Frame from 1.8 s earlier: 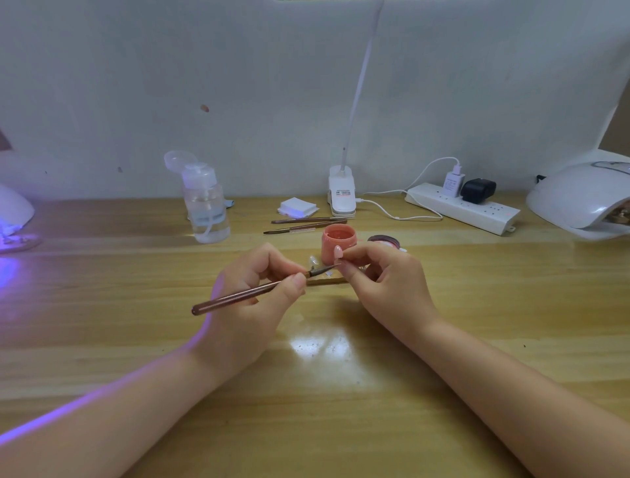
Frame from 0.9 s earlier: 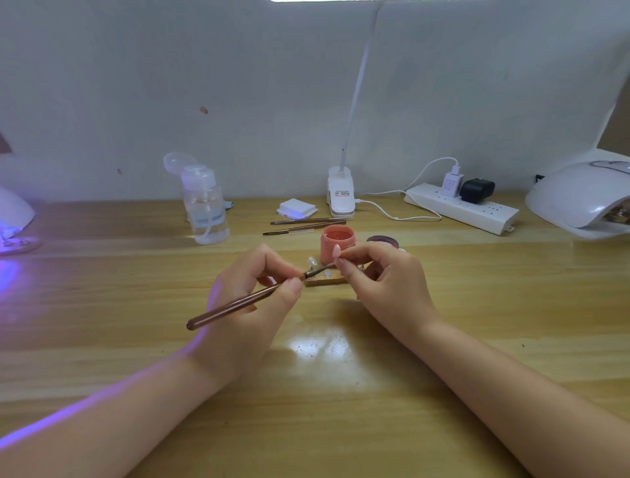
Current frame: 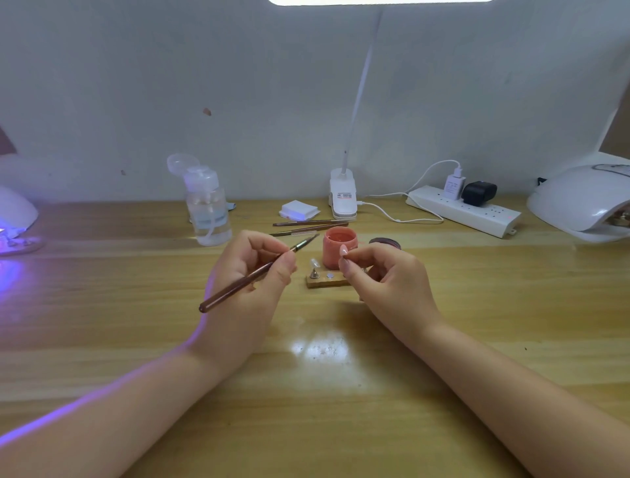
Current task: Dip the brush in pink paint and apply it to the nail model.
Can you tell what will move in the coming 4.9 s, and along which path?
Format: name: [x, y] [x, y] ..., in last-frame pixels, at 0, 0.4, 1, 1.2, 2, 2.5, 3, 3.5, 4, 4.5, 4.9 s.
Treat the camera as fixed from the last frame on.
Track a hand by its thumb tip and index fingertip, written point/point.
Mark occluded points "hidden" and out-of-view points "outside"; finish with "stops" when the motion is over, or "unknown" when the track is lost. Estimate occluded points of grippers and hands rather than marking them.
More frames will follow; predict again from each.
brown-handled nail brush: [261, 272] [256, 257] [270, 257] [272, 272] [278, 281] [281, 288] [275, 296] [280, 286] [286, 283] [279, 289] [275, 290]
left hand: [293, 255]/[288, 256] [282, 245]/[286, 243] [296, 242]/[298, 245] [299, 255]/[306, 250] [293, 266]/[314, 260] [299, 273]/[317, 266] [297, 279]/[316, 274] [300, 272]/[316, 262] [304, 271]/[321, 257] [298, 276]/[317, 269] [295, 274]/[314, 271]

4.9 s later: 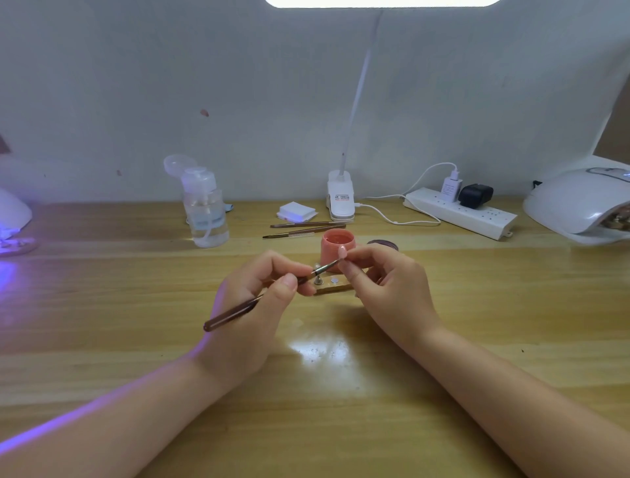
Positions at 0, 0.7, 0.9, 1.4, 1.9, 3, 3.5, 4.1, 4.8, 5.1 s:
brown-handled nail brush: [274, 293] [271, 298] [273, 277] [276, 265] [284, 269] [278, 264] [280, 267] [273, 254] [326, 191] [335, 206]
nail tip on small metal stand: [343, 253] [343, 253] [345, 251] [340, 255] [338, 270] [341, 265] stops
nail tip on small metal stand: [318, 274] [318, 274] [318, 274] [318, 274] [318, 274] [321, 276] [323, 277] [327, 281] [333, 272] [334, 274]
left hand: [293, 276]/[312, 273] [290, 279]/[311, 275] [292, 262]/[303, 249] [289, 252]/[297, 244] [301, 257]/[306, 250] [291, 247]/[297, 245] [295, 253]/[301, 248] [293, 242]/[297, 234] [325, 203]/[328, 209] [334, 220]/[336, 225]
right hand: [340, 262]/[339, 262] [341, 262]/[339, 260] [342, 260]/[341, 258] [339, 262]/[341, 265] [340, 276]/[340, 280] [320, 277]/[324, 280] [321, 280]/[323, 283] [331, 283]/[337, 287] stops

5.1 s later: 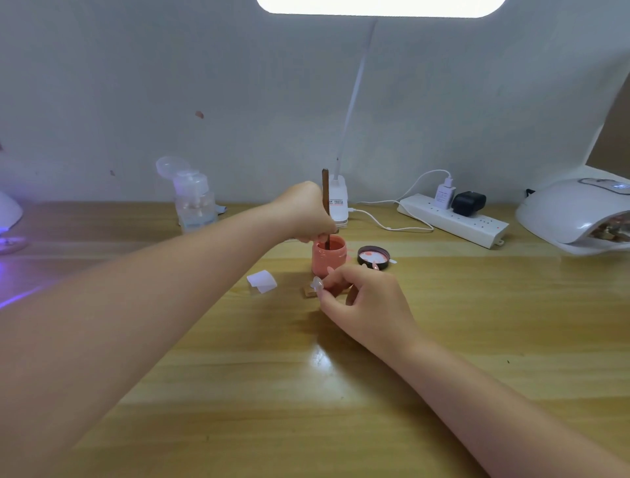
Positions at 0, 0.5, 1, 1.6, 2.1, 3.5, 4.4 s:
brown-handled nail brush: [327, 212] [280, 202] [255, 208] [250, 280] [267, 309] [266, 306] [262, 304]
nail tip on small metal stand: [317, 285] [319, 284] [318, 283] [325, 271] stops
left hand: [326, 225]/[327, 231] [290, 204]/[289, 211] [265, 207]/[268, 212] [274, 265]/[282, 252] [289, 297]/[304, 275] [291, 294]/[303, 281] [288, 290]/[299, 276]
right hand: [318, 288]/[321, 295] [320, 290]/[323, 296] [322, 290]/[323, 293] [327, 277]/[327, 280] [326, 275]/[326, 274] stops

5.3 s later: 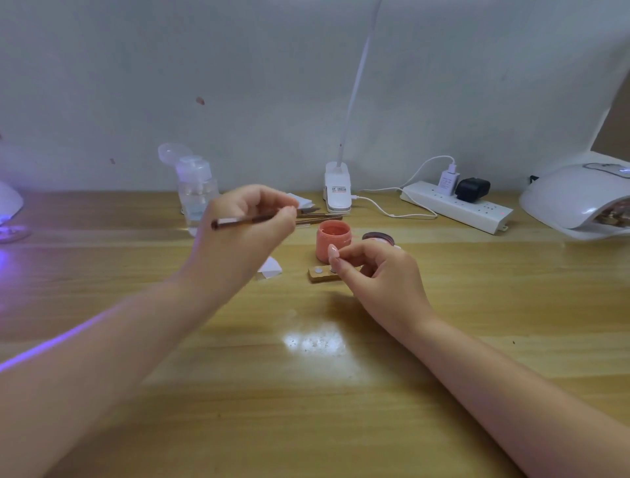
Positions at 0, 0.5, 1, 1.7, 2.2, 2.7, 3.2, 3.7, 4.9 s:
brown-handled nail brush: [268, 218] [321, 183] [316, 183] [261, 203] [277, 273] [282, 282] [279, 279] [275, 283] [272, 277]
left hand: [292, 209]/[298, 207] [326, 186]/[315, 198] [325, 186]/[322, 201] [282, 197]/[279, 200] [292, 256]/[308, 244] [298, 266]/[316, 250] [295, 263]/[312, 253] [295, 266]/[313, 261] [292, 259]/[310, 254]

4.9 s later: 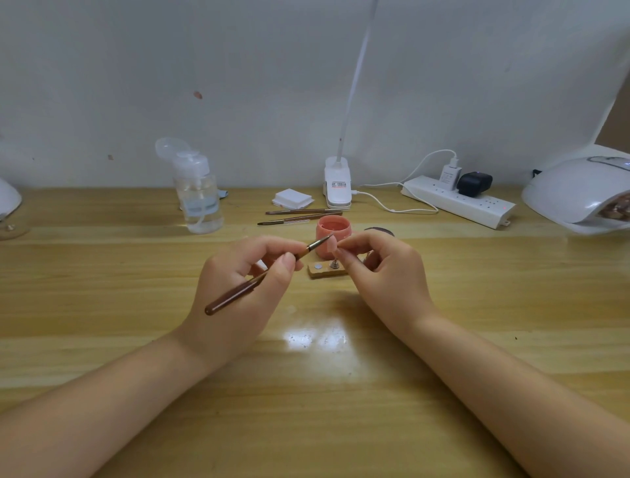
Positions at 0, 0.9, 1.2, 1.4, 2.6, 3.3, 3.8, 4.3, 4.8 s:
brown-handled nail brush: [270, 273] [275, 276] [270, 277] [267, 282] [338, 187] [276, 189] [264, 194] [263, 241] [285, 281]
left hand: [290, 254]/[309, 250] [292, 260]/[311, 252] [288, 259]/[308, 253] [289, 262]/[308, 260] [354, 193]/[336, 200] [283, 177]/[276, 187] [268, 178]/[271, 192] [272, 227]/[283, 222] [299, 268]/[323, 242]

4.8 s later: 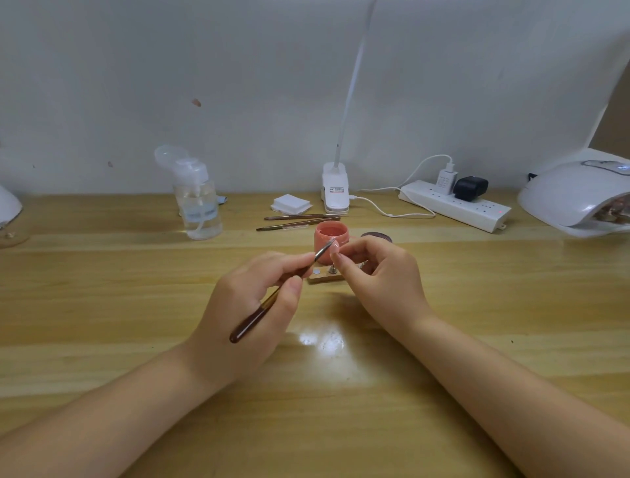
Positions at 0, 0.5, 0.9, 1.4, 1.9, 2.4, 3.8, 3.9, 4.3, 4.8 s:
brown-handled nail brush: [283, 288] [269, 288] [264, 295] [268, 296] [271, 287] [271, 282] [277, 283] [282, 285] [284, 292] [271, 288]
left hand: [297, 275]/[321, 249] [281, 267]/[306, 255] [277, 269]/[305, 267] [282, 272]/[310, 267] [283, 268]/[309, 261] [281, 264]/[307, 253] [299, 271]/[320, 264] [302, 274]/[326, 257] [300, 282]/[319, 266] [282, 269]/[307, 266]

